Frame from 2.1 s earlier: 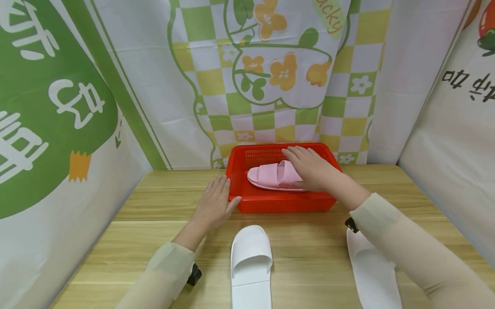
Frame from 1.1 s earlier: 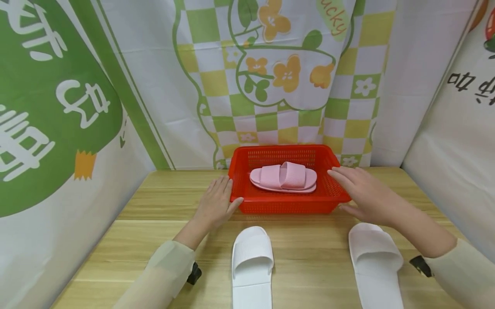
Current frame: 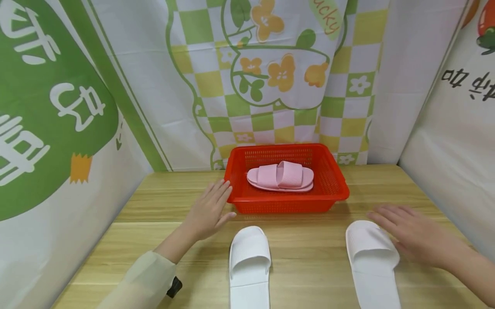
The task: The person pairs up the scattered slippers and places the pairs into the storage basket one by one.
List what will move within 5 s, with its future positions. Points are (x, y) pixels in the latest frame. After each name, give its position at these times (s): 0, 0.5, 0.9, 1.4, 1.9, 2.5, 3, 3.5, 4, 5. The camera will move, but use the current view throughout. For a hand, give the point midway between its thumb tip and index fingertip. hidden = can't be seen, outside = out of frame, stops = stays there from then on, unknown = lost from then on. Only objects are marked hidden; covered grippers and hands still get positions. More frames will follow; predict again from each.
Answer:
white slipper: (374, 268) (374, 268) (374, 268) (374, 268) (374, 268) (373, 269) (370, 269) (366, 267) (357, 267) (339, 259)
left hand: (227, 199) (231, 222) (241, 240) (250, 254) (253, 254) (255, 251) (256, 249) (253, 247) (251, 243) (246, 236)
right hand: (372, 225) (369, 232) (364, 237) (361, 243) (359, 249) (357, 249) (356, 249) (356, 251) (349, 253) (330, 248)

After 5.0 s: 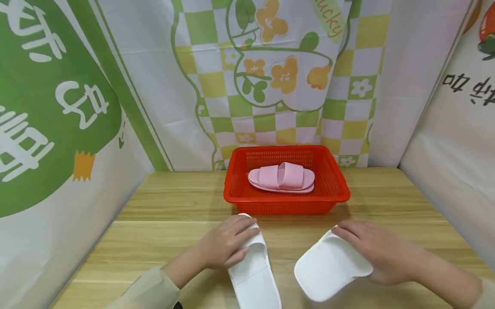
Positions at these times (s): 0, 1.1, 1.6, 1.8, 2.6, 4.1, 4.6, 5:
white slipper: (251, 265) (259, 249) (257, 237) (256, 234) (254, 226) (258, 216) stops
white slipper: (340, 259) (325, 239) (314, 234) (308, 231) (299, 221) (286, 205) (285, 204) (282, 203)
left hand: (248, 235) (246, 215) (243, 204) (241, 202) (240, 197) (241, 185) stops
right hand: (331, 249) (322, 231) (313, 229) (311, 226) (307, 216) (297, 205) (295, 204) (288, 204)

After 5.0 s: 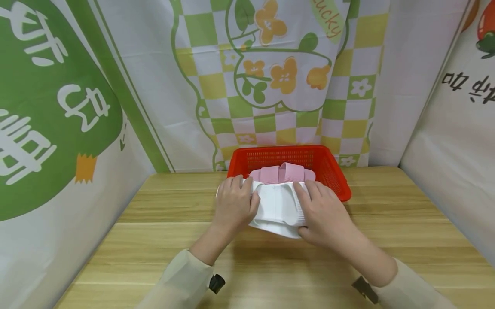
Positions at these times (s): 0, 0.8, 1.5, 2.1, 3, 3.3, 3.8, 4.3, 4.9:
white slipper: (260, 215) (258, 210) (260, 206) (260, 202) (259, 199) (260, 199) (261, 198) stops
white slipper: (283, 203) (280, 203) (278, 202) (277, 200) stops
right hand: (289, 204) (283, 206) (279, 205) (275, 203) (276, 202) (275, 201) stops

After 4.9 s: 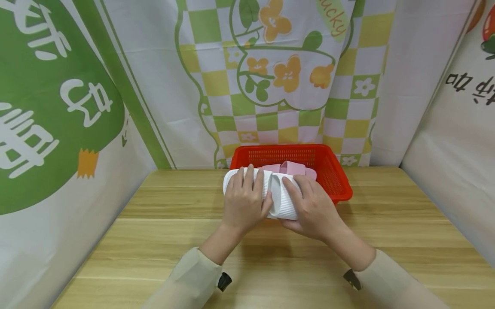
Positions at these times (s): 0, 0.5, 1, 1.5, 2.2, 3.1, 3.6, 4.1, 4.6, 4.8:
white slipper: (265, 194) (266, 194) (269, 192) (277, 188) (288, 181) (292, 166) (288, 163) (285, 165) (282, 170) (281, 172)
white slipper: (277, 196) (279, 195) (282, 193) (289, 188) (298, 180) (302, 166) (297, 161) (294, 163) (291, 168) (290, 169)
left hand: (257, 180) (260, 181) (262, 182) (256, 183) (243, 183) (233, 184) stops
right hand: (274, 199) (276, 197) (280, 196) (288, 192) (298, 181) (302, 168) (296, 165) (293, 165) (289, 168) (287, 169)

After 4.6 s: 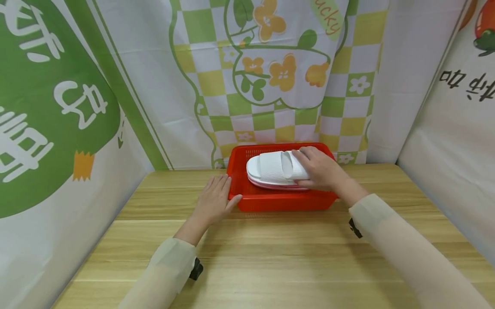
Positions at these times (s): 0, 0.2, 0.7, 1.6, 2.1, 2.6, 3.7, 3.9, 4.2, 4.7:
white slipper: (279, 169) (278, 171) (276, 174) (278, 179) (276, 181) (276, 182) stops
white slipper: (288, 167) (287, 168) (285, 172) (285, 175) (284, 177) (284, 178) (285, 183) stops
right hand: (285, 167) (284, 168) (282, 172) (282, 175) (280, 176) (277, 177) (281, 182) stops

